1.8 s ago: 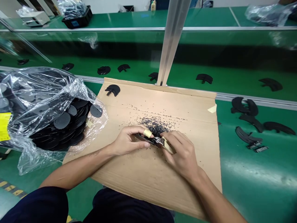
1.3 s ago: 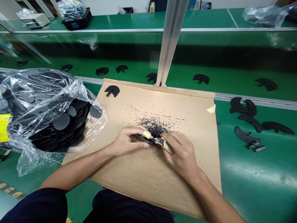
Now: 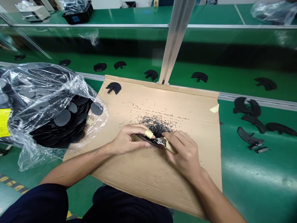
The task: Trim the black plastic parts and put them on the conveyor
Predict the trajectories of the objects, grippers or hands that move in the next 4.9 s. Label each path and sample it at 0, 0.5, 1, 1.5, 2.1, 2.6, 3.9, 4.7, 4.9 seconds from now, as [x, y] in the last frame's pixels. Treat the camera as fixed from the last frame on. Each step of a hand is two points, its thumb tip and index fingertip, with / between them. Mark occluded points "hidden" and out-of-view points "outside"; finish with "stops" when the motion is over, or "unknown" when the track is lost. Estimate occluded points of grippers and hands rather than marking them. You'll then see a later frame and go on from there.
left hand: [153, 145]/[154, 138] [153, 146]/[155, 139] [153, 141]/[156, 134] [152, 139]/[156, 132] [152, 140]/[155, 133] stops
right hand: [166, 139]/[160, 134] [166, 139]/[161, 137] [166, 135]/[164, 130] [169, 135]/[165, 129] [167, 137]/[163, 131] stops

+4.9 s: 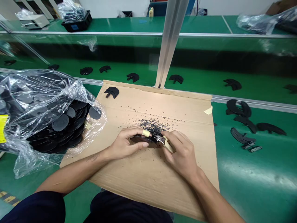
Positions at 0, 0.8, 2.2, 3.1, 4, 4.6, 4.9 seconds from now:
cutters with cream handles: [164, 142] [164, 143] [177, 145] [163, 146] [164, 144] [164, 146] [163, 147]
black oval plastic assembly: [146, 141] [146, 139] [150, 141] [150, 149] [151, 146] [151, 148] [150, 149]
left hand: [148, 142]/[150, 135] [148, 142]/[151, 135] [142, 136]/[152, 133] [146, 143]/[154, 141] [146, 143]/[153, 138] [147, 146]/[154, 141] [148, 147]/[154, 142]
right hand: [165, 140]/[159, 133] [163, 140]/[158, 133] [167, 140]/[164, 137] [167, 139]/[160, 135] [165, 138]/[160, 134] [163, 138]/[161, 136] [164, 139]/[160, 138]

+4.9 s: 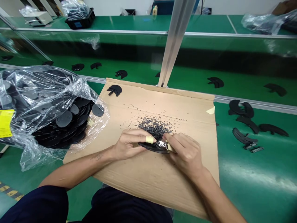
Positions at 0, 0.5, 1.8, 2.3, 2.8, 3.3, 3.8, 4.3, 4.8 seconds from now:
cutters with cream handles: [166, 146] [172, 138] hidden [183, 136] [174, 141] [178, 138] [181, 135] [180, 138] [179, 140]
black oval plastic assembly: [153, 147] [153, 139] [101, 68] stops
black crescent plastic part: [96, 66] [96, 66] [99, 62] [112, 58] [157, 141] [164, 143] [168, 147] [162, 140] [160, 139]
left hand: [151, 145]/[157, 140] [151, 141]/[156, 132] [105, 61]/[102, 59] [107, 59]/[110, 58] [140, 133]/[145, 131] [98, 105]/[102, 108] [148, 135]/[156, 135] [153, 136]/[154, 126] [153, 137]/[150, 127]
right hand: [167, 138]/[163, 136] [176, 134]/[170, 130] unknown

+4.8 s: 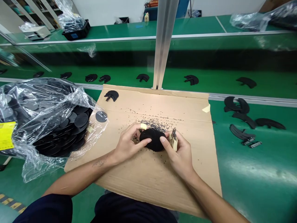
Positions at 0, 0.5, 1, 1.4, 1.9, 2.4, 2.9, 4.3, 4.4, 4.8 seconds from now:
cutters with cream handles: [174, 140] [174, 141] [162, 147] [167, 150] [165, 151] [164, 152] [167, 149] [163, 154] [162, 155] [162, 158]
black crescent plastic part: [155, 140] [154, 140] [150, 143] [148, 143] [147, 144] [148, 146] [147, 143] [143, 150] stops
black plastic disc: [148, 138] [147, 137] [144, 142] [142, 142] [140, 143] [141, 144] [141, 142] [137, 151] stops
left hand: [149, 139]/[146, 129] [151, 137]/[151, 134] [150, 144]/[153, 138] [150, 147]/[154, 135] [150, 147]/[153, 136] [149, 148]/[154, 138] [147, 147]/[154, 136] [147, 145]/[149, 146] [147, 144]/[149, 147] [146, 149]/[147, 148]
right hand: [161, 134]/[164, 137] [160, 136]/[163, 139] [157, 143]/[155, 141] [155, 146]/[155, 145] [155, 147]/[154, 146] [154, 148]/[153, 149] [154, 145]/[155, 145] [158, 147]/[153, 148] [157, 148]/[153, 148] [156, 151]/[152, 150]

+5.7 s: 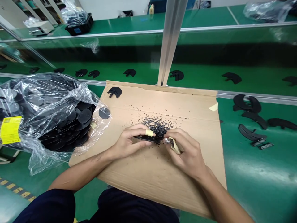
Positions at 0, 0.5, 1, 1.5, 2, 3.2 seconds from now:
cutters with cream handles: [172, 144] [164, 144] [164, 145] [163, 141] [169, 137] [162, 142]
black crescent plastic part: [148, 138] [149, 142] [150, 145] [150, 144] [151, 134] [151, 144]
black plastic disc: [142, 138] [143, 141] [144, 144] [144, 144] [142, 134] [143, 142]
left hand: [153, 143]/[156, 136] [153, 145]/[157, 137] [153, 148]/[158, 141] [154, 144]/[159, 138] [145, 133]/[148, 130] [149, 144]/[147, 140]
right hand: [167, 141]/[163, 139] [167, 140]/[161, 139] [169, 139]/[165, 144] [170, 137]/[166, 141] [169, 135]/[165, 125] [166, 141]/[161, 136]

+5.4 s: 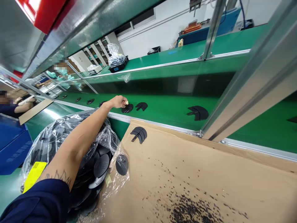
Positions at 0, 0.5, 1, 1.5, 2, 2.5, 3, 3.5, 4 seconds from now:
black crescent plastic part: [127, 108] [119, 111] stops
black plastic disc: [125, 110] [117, 111] stops
left hand: [122, 105]/[125, 104] [119, 105]/[117, 102] [129, 110]/[134, 108] outside [121, 162]/[122, 158] outside outside outside outside

